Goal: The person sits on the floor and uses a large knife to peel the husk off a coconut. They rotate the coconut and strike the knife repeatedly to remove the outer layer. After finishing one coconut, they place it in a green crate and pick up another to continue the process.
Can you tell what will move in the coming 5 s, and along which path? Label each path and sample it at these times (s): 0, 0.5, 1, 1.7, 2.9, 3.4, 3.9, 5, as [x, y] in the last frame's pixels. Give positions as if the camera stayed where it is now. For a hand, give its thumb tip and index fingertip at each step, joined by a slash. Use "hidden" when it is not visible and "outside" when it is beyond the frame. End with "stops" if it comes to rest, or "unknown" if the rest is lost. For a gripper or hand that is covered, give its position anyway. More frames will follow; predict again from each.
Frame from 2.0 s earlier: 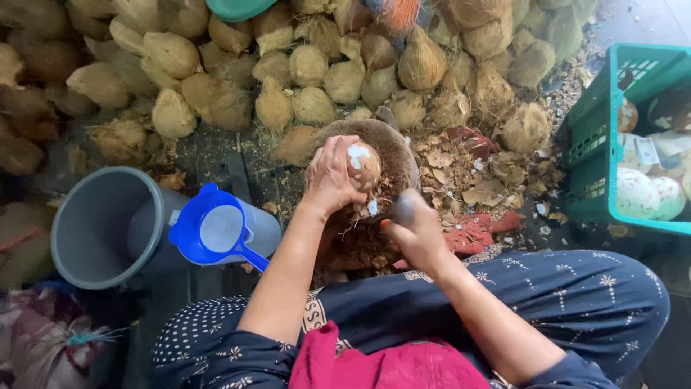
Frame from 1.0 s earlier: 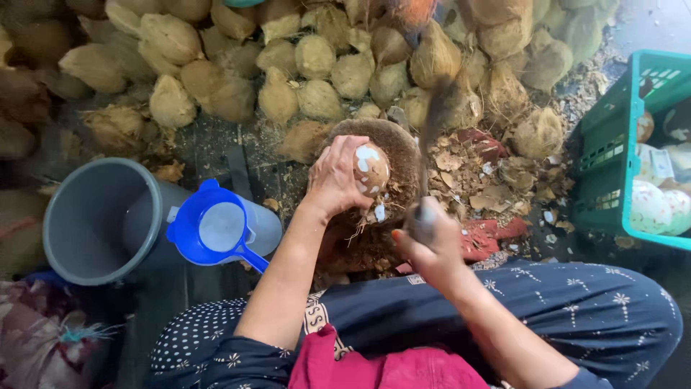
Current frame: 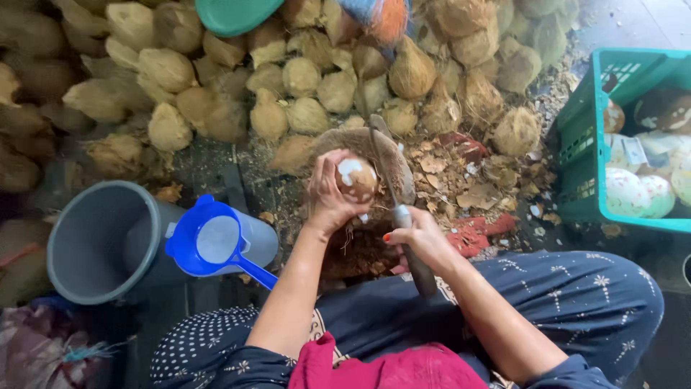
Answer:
large curved knife: [389, 189] [380, 193] [380, 195] [395, 197] [421, 166] [406, 177] [392, 195] [388, 202]
right hand: [385, 239]/[389, 227] [374, 237]/[378, 235] [370, 239]/[375, 236] [380, 240]/[382, 244] [382, 226]/[391, 223] [376, 227]/[386, 225] [371, 235]/[381, 247] [384, 247]/[390, 247]

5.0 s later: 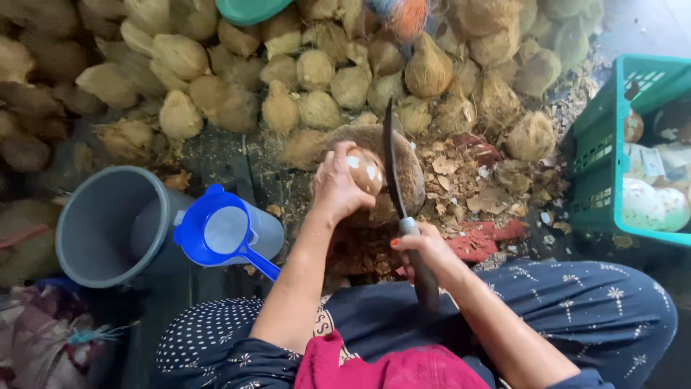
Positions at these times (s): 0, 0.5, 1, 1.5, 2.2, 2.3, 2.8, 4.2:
partly shelled brown coconut: [360, 173] [363, 172] [359, 171] [359, 172] [355, 173] [357, 178] [364, 175] [370, 182]
large curved knife: [398, 202] [433, 159] [428, 166] [414, 192] [382, 206] [390, 203] [395, 182] [409, 194]
left hand: [372, 203]/[355, 147] [383, 206]/[367, 149] [374, 200]/[360, 148] [370, 201]/[359, 148] [366, 202]/[351, 150] [376, 213]/[362, 153] [378, 205]/[365, 148] [371, 205]/[370, 155]
right hand: [393, 247]/[398, 247] [398, 226]/[409, 220] [390, 226]/[399, 223] [384, 221]/[396, 222] [376, 242]/[377, 243] [386, 248]/[392, 248] [390, 230]/[400, 223] [393, 238]/[400, 233]

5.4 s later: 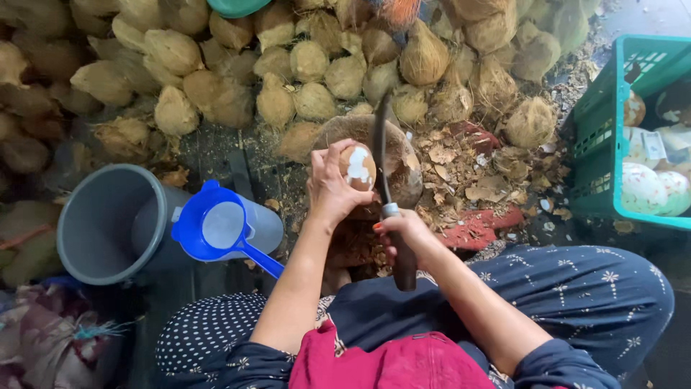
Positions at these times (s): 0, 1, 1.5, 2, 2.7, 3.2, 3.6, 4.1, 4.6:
large curved knife: [384, 189] [388, 183] [386, 187] [387, 189] [397, 166] [381, 187] [410, 170] [398, 187] [395, 193]
left hand: [372, 198]/[351, 142] [372, 193]/[349, 146] [369, 201]/[347, 145] [368, 204]/[352, 147] [368, 202]/[350, 145] [372, 199]/[341, 147] [386, 201]/[354, 150] [381, 196]/[351, 153] [375, 199]/[346, 152]
right hand: [374, 228]/[378, 226] [377, 233]/[385, 231] [378, 234]/[383, 230] [377, 235]/[383, 234] [384, 221]/[395, 227] [369, 231]/[378, 230] [405, 210]/[405, 210] [390, 244]/[396, 247] [389, 246]/[391, 244]

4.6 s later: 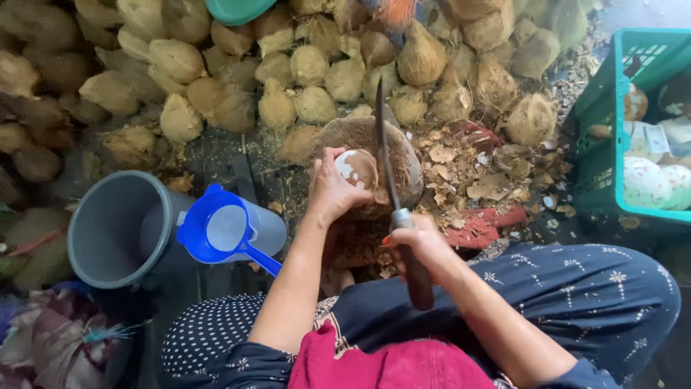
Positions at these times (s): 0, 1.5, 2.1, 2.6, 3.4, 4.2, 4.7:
left hand: [373, 199]/[343, 153] [375, 200]/[356, 143] [371, 194]/[353, 147] [363, 195]/[360, 149] [365, 204]/[354, 144] stops
right hand: [387, 245]/[389, 242] [385, 238]/[392, 236] [377, 242]/[386, 241] [382, 238]/[389, 241] [382, 237]/[390, 236] [380, 224]/[386, 226] [370, 234]/[378, 235]

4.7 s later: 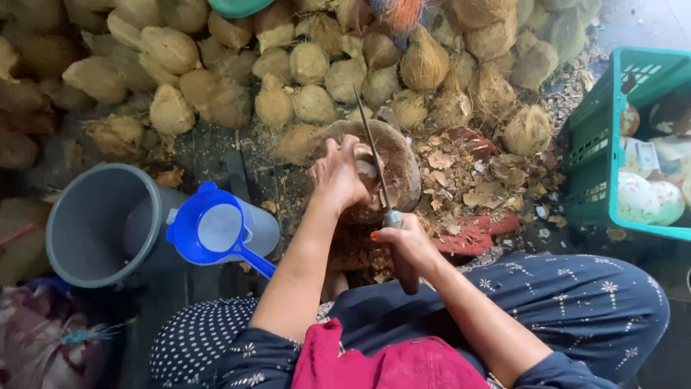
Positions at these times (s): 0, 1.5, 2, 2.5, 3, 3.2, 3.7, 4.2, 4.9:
partly shelled brown coconut: [357, 171] [355, 178] [364, 182] [353, 178] [365, 180] stops
large curved knife: [385, 192] [408, 197] [423, 169] [404, 200] [405, 202] [398, 197] [391, 201] [397, 198] [441, 164]
left hand: [367, 205]/[357, 146] [368, 205]/[343, 153] [364, 207]/[364, 157] [385, 195]/[336, 151] [377, 216]/[367, 157] [374, 213]/[367, 156] [368, 217]/[362, 159] [378, 216]/[368, 162] [372, 211]/[364, 158]
right hand: [371, 239]/[380, 240] [395, 238]/[402, 234] [393, 230]/[405, 233] [394, 242]/[401, 242] [390, 235]/[396, 227] [387, 239]/[394, 237] [381, 246]/[388, 243] [390, 247]/[398, 244] [406, 246]/[415, 237]

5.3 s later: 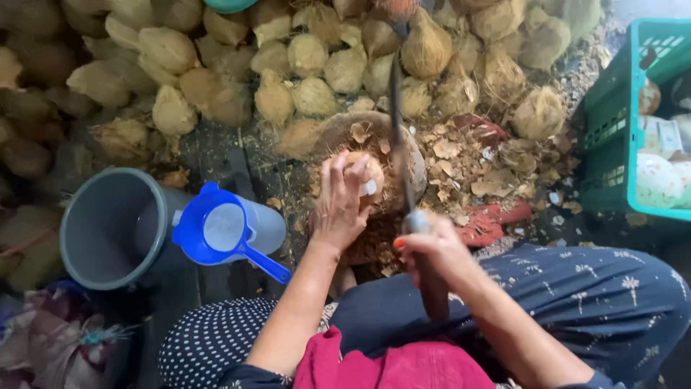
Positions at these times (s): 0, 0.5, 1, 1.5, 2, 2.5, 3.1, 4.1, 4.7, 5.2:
large curved knife: [406, 186] [402, 196] [410, 162] [416, 155] [398, 187] [376, 179] [410, 177] [396, 200] [402, 184] [407, 177]
left hand: [368, 204]/[365, 156] [372, 188]/[329, 144] [377, 202]/[354, 147] [370, 204]/[360, 149] [364, 203]/[350, 144] [369, 204]/[351, 146] [381, 206]/[369, 151] [380, 207]/[347, 152] [386, 207]/[363, 152] [384, 206]/[356, 148]
right hand: [396, 243]/[402, 247] [392, 244]/[399, 241] [393, 229]/[404, 219] [396, 235]/[404, 222] [389, 238]/[396, 230] [381, 234]/[388, 223] [402, 243]/[404, 226] [392, 240]/[397, 241] [393, 241]/[400, 232] [394, 237]/[404, 237]

